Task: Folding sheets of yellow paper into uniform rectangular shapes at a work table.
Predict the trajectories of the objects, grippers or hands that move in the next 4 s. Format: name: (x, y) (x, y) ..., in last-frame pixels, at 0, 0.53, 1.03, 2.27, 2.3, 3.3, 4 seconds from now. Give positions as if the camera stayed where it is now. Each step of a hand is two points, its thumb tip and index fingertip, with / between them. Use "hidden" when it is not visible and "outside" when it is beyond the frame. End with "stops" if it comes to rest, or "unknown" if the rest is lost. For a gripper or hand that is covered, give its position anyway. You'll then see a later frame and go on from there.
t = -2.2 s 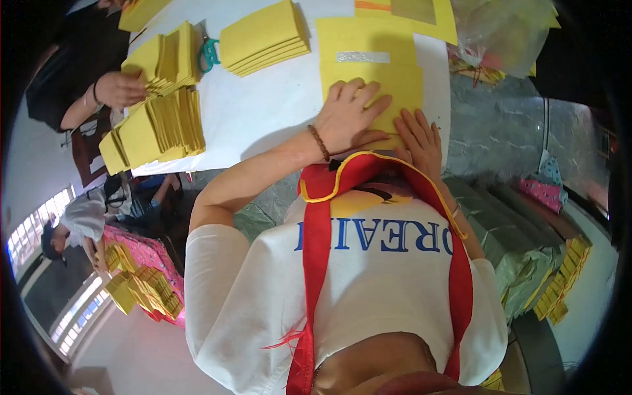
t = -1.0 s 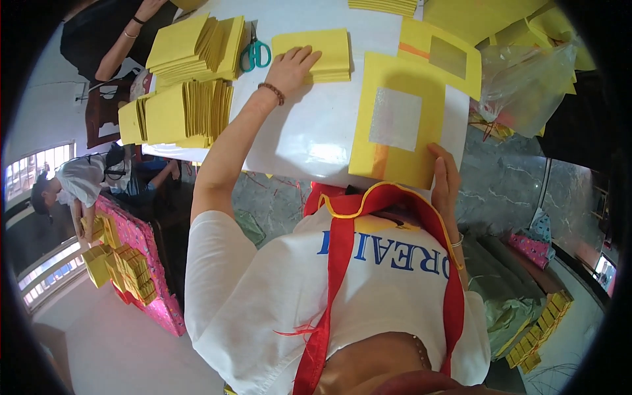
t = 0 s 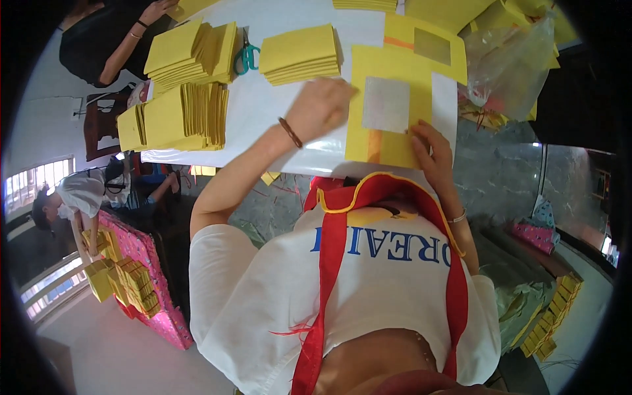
yellow paper with silver foil patch: (388, 106) (389, 107) (389, 105) (387, 122) (387, 120) stops
left hand: (341, 112)/(353, 89) (368, 148)/(372, 138) (367, 137)/(366, 135) (344, 144)/(352, 135) (346, 143)/(350, 134) (350, 119)/(343, 94) (397, 134)/(403, 110)
right hand: (416, 141)/(416, 128) (436, 130)/(416, 125) (440, 129)/(416, 124) (415, 161)/(414, 146) (416, 159)/(415, 144) (413, 133)/(418, 116) (410, 133)/(417, 115)

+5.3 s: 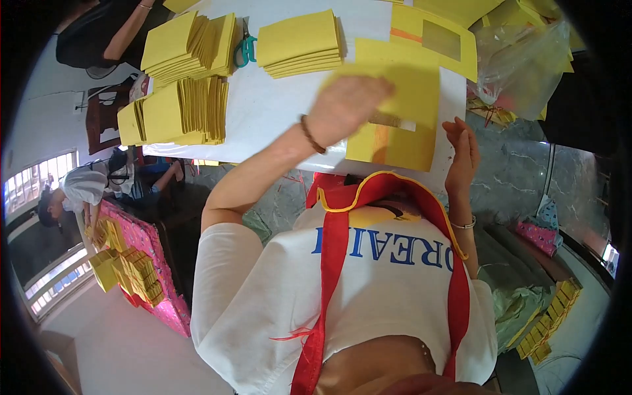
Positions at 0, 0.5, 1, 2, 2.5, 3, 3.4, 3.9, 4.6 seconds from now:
yellow paper with silver foil patch: (383, 94) (301, 36) (299, 43) stops
yellow paper with silver foil patch: (393, 141) (393, 141) (393, 141) (393, 141) (393, 141) (393, 141) (393, 141) (395, 111) (395, 108)
left hand: (367, 106)/(389, 87) (295, 53)/(305, 37) (310, 66)/(306, 44) (303, 59)/(305, 42) (305, 61)/(306, 42) (299, 63)/(303, 34) (360, 159)/(373, 137) (364, 145)/(362, 139) (363, 133)/(362, 135)
right hand: (465, 132)/(455, 118) (445, 133)/(438, 123) (439, 131)/(436, 121) (436, 130)/(434, 118) (436, 128)/(433, 117) (435, 133)/(432, 121) (424, 136)/(423, 126) (441, 132)/(425, 126) (451, 131)/(426, 123)

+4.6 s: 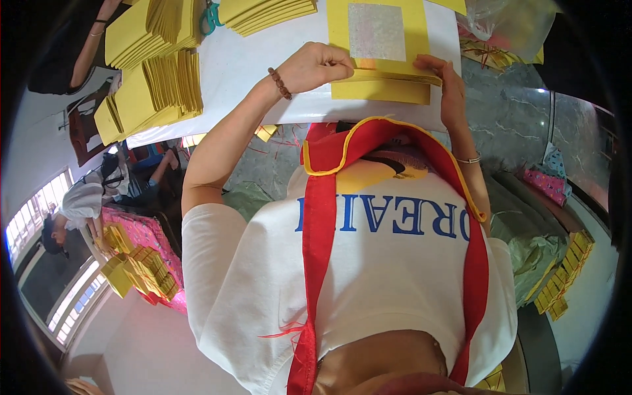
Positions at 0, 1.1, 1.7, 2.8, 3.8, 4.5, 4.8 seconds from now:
yellow paper with silver foil patch: (379, 38) (382, 68) (381, 46) (382, 45) (381, 47) outside outside
left hand: (349, 72)/(349, 75) (333, 92)/(351, 75) (341, 53)/(337, 59) (334, 37)/(328, 21) (388, 78)/(396, 44) (323, 17)/outside (249, 6)/outside
right hand: (448, 61)/(418, 57) (416, 101)/(413, 84) (414, 67)/(420, 41) (412, 62)/(414, 44) (402, 94)/(407, 66) (448, 76)/(433, 56) (438, 76)/(426, 68)

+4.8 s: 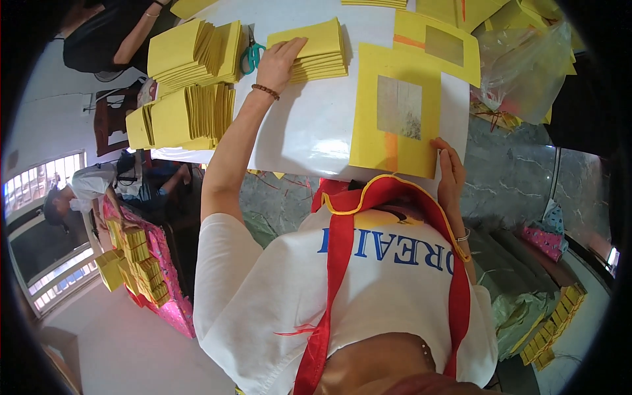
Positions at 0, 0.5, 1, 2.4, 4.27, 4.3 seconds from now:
yellow paper with silver foil patch: (306, 39) (299, 56) stops
left hand: (290, 57)/(302, 38) (297, 73)/(311, 52) (298, 73)/(306, 40) (353, 125)/(357, 105) (358, 133)/(363, 117) (358, 134)/(363, 118)
right hand: (444, 151)/(435, 142) (408, 164)/(415, 150) (410, 158)/(417, 147) (433, 107)/(435, 90) stops

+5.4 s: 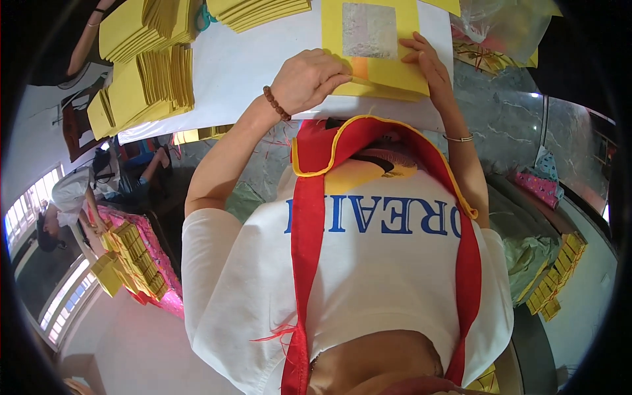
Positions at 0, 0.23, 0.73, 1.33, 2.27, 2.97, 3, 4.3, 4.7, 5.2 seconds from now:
yellow paper with silver foil patch: (371, 37) (371, 36) (370, 33) (370, 31) (374, 52) (371, 26) (371, 26) (373, 31) (375, 38) (373, 30)
left hand: (345, 82)/(343, 73) (344, 73)/(340, 68) (341, 68)/(340, 70) (337, 60)/(337, 65) (328, 71)/(346, 58) (335, 41)/(332, 42) (334, 41)/(331, 39) (388, 66)/(390, 28) (375, 66)/(386, 37) (364, 58)/(377, 39)
right hand: (419, 56)/(404, 61) (422, 53)/(403, 60) (431, 50)/(404, 58) (417, 60)/(402, 48) (411, 91)/(410, 79) (408, 56)/(411, 40) (407, 56)/(411, 40) (404, 70)/(414, 41) (393, 95)/(392, 69) (438, 65)/(429, 49)

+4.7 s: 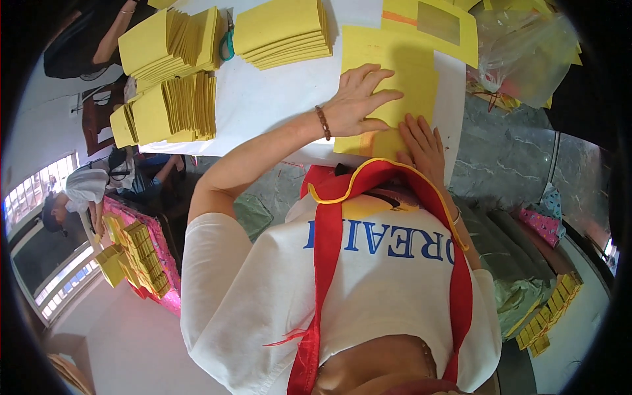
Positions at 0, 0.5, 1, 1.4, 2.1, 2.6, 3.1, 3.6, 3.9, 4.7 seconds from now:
yellow paper with silver foil patch: (388, 99) (388, 93) (266, 13) (266, 15) (273, 36) (273, 36) (273, 36) (273, 36) (273, 36) hidden
yellow paper with silver foil patch: (387, 42) (387, 42) (387, 42) (387, 42) (387, 42) (387, 42) (387, 42) (385, 90) stops
left hand: (386, 124)/(400, 95) (377, 113)/(391, 95) (260, 29)/(271, 8) (260, 34)/(274, 11) (280, 58)/(291, 32) (273, 50)/(284, 16) (329, 111)/(339, 87) (346, 140)/(352, 129) (346, 134)/(347, 128) (346, 151)/(355, 141)
right hand: (400, 151)/(402, 125) (445, 127)/(439, 109) (441, 130)/(436, 115) (438, 125)/(435, 112) (433, 127)/(431, 114) (433, 125)/(431, 112) (421, 122)/(422, 112) (431, 118)/(420, 116) (438, 118)/(421, 117) (444, 116)/(422, 115)

